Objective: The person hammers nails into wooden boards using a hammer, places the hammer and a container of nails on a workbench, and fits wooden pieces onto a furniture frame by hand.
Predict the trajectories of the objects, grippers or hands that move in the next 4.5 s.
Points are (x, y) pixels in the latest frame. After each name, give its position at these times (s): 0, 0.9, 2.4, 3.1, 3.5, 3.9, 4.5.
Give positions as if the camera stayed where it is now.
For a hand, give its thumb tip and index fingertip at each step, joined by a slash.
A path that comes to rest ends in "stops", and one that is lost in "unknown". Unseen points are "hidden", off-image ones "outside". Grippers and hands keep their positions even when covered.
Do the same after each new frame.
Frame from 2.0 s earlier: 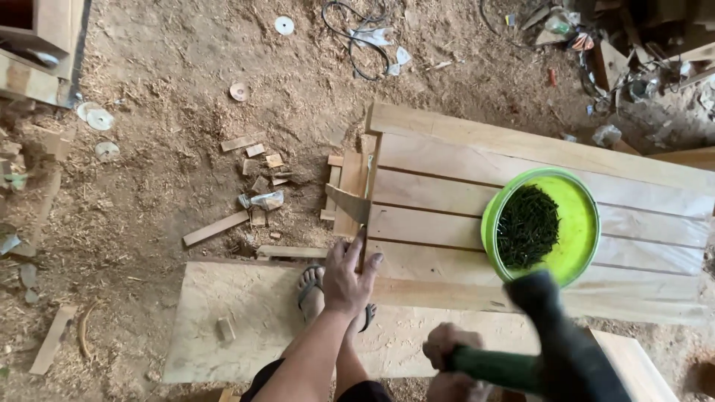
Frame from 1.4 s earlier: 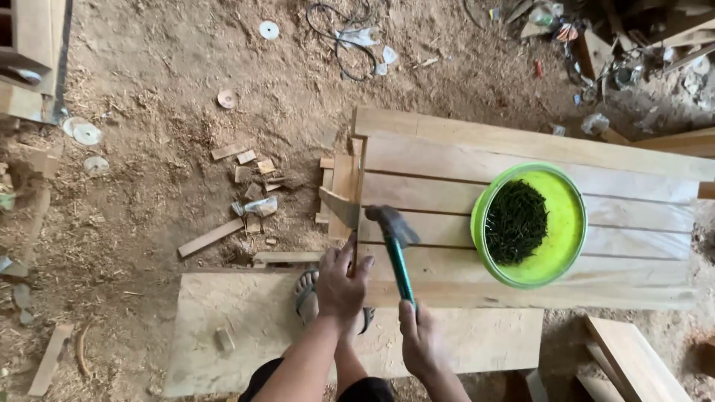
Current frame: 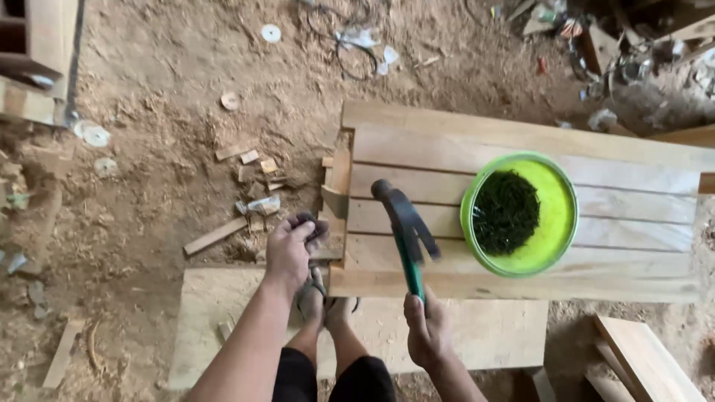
claw hammer with green handle: (407, 243) (388, 245) (393, 229) (502, 271) (436, 207) (395, 210) (514, 283)
left hand: (311, 228)/(311, 221) (316, 202)/(317, 205) (356, 193)/(353, 189) (359, 201)/(344, 190) (363, 222)/(320, 191) (362, 222)/(324, 200) (365, 224)/(325, 202)
right hand: (416, 303)/(410, 315) (408, 294)/(414, 307) (416, 283)/(415, 299) (472, 325)/(448, 318) (453, 287)/(435, 292) (420, 268)/(420, 277) (465, 302)/(441, 313)

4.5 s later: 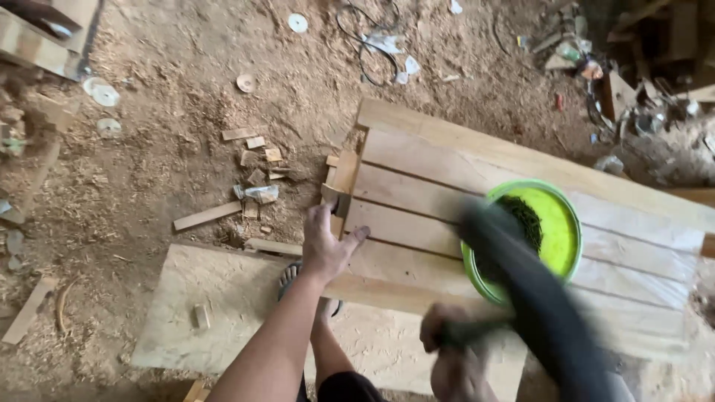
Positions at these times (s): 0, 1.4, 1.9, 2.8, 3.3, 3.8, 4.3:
claw hammer with green handle: (514, 313) (406, 238) (408, 237) (409, 233) (432, 212) (451, 199) (427, 207)
left hand: (368, 229)/(330, 200) (324, 204)/(323, 194) (371, 171)/(371, 170) (391, 173)/(384, 172) (387, 179)/(383, 177) (379, 205)/(364, 186) (379, 209)/(371, 187)
right hand: (461, 325)/(435, 332) (416, 284)/(414, 304) (417, 286)/(412, 307) (420, 290)/(410, 311) (440, 290)/(420, 310) (444, 278)/(425, 297) (429, 276)/(413, 296)

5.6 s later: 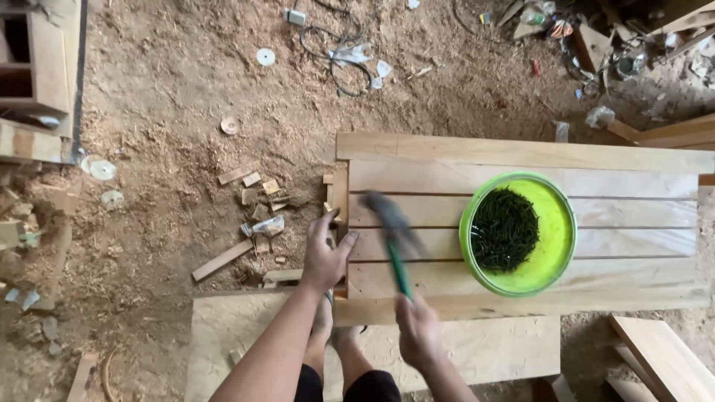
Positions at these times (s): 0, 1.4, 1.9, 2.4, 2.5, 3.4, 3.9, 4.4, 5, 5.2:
claw hammer with green handle: (392, 243) (389, 251) (388, 251) (385, 247) (385, 248) (384, 230) (383, 214) (387, 198) (458, 237) (388, 219)
left hand: (355, 235)/(338, 212) (356, 190)/(354, 188) (351, 193)/(344, 192) (351, 187)/(350, 186) (351, 188)/(351, 186) (356, 191)/(354, 187) (361, 217)/(332, 190) (362, 223)/(344, 198) stops
right hand: (400, 296)/(400, 314) (404, 301)/(407, 318) (401, 301)/(403, 317) (400, 301)/(402, 316) (400, 301)/(402, 315) (404, 288)/(402, 304) (407, 270)/(410, 287) (407, 264)/(407, 271) (424, 270)/(415, 278) (414, 265)/(412, 274)

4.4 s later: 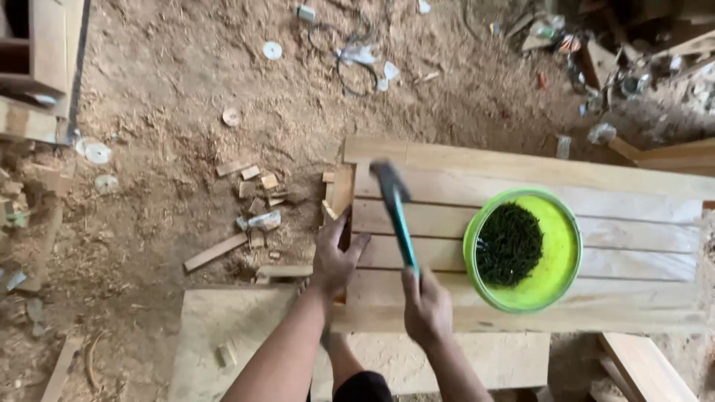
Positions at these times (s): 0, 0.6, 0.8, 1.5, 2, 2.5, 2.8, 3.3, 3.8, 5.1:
claw hammer with green handle: (397, 212) (467, 259) (396, 233) (448, 264) (394, 228) (401, 219) (397, 222) (416, 218) (417, 220) (418, 188)
left hand: (368, 234)/(351, 207) (366, 237)/(349, 203) (370, 238)/(351, 203) (372, 239)/(355, 207) (422, 260)/(414, 244) (520, 238)/(517, 238) (551, 249)/(556, 242) (357, 211)/(360, 206) (357, 155)/(353, 153) (355, 162)/(351, 161)
right hand: (413, 282)/(412, 288) (431, 291)/(420, 297) (420, 283)/(416, 291) (425, 300)/(416, 297) (409, 278)/(411, 292) (414, 285)/(418, 287) (412, 288)/(416, 289) (420, 271)/(409, 293) (412, 271)/(409, 292) (424, 266)/(417, 277)

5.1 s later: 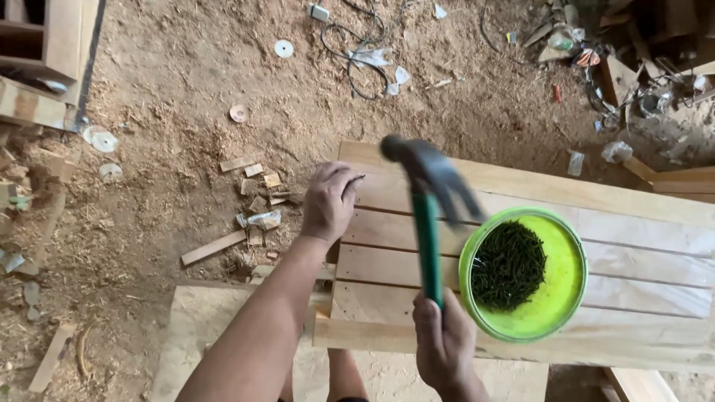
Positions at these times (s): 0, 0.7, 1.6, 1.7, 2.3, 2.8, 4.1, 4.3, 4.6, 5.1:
claw hammer with green handle: (426, 218) (432, 242) (404, 239) (399, 209) (483, 274) (437, 240) hidden hidden hidden (440, 268)
green plastic bowl of nails: (523, 274) (523, 274) (523, 274) (523, 274) (523, 274) (523, 274) (523, 274) (523, 274) (501, 285) (196, 324)
left hand: (361, 184)/(357, 181) (345, 193)/(345, 189) (347, 199)/(352, 203) (348, 198)/(355, 209) (346, 200)/(349, 195) (346, 199)/(350, 203) (413, 252)/(394, 224) (476, 298)/(451, 262) (466, 303)/(459, 280) (181, 390)/(182, 377)
right hand: (427, 303)/(419, 311) (419, 302)/(419, 299) (414, 295)/(408, 294) (411, 277)/(409, 287) (435, 310)/(421, 305) (421, 290)/(414, 295) unknown

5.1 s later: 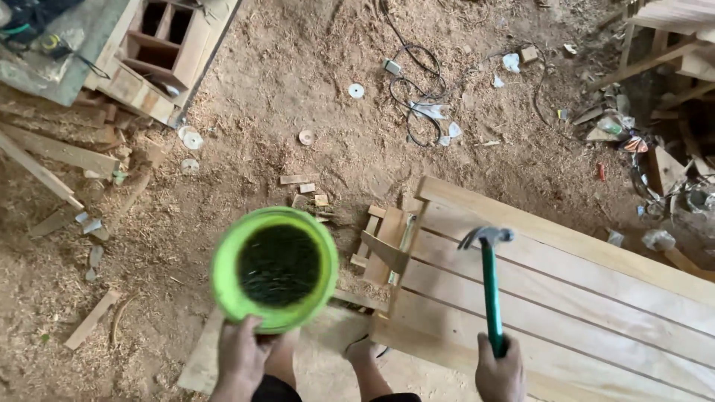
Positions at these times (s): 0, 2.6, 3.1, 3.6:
claw hammer with green handle: (490, 279) hidden hidden outside
green plastic bowl of nails: (275, 269) hidden (261, 37) outside

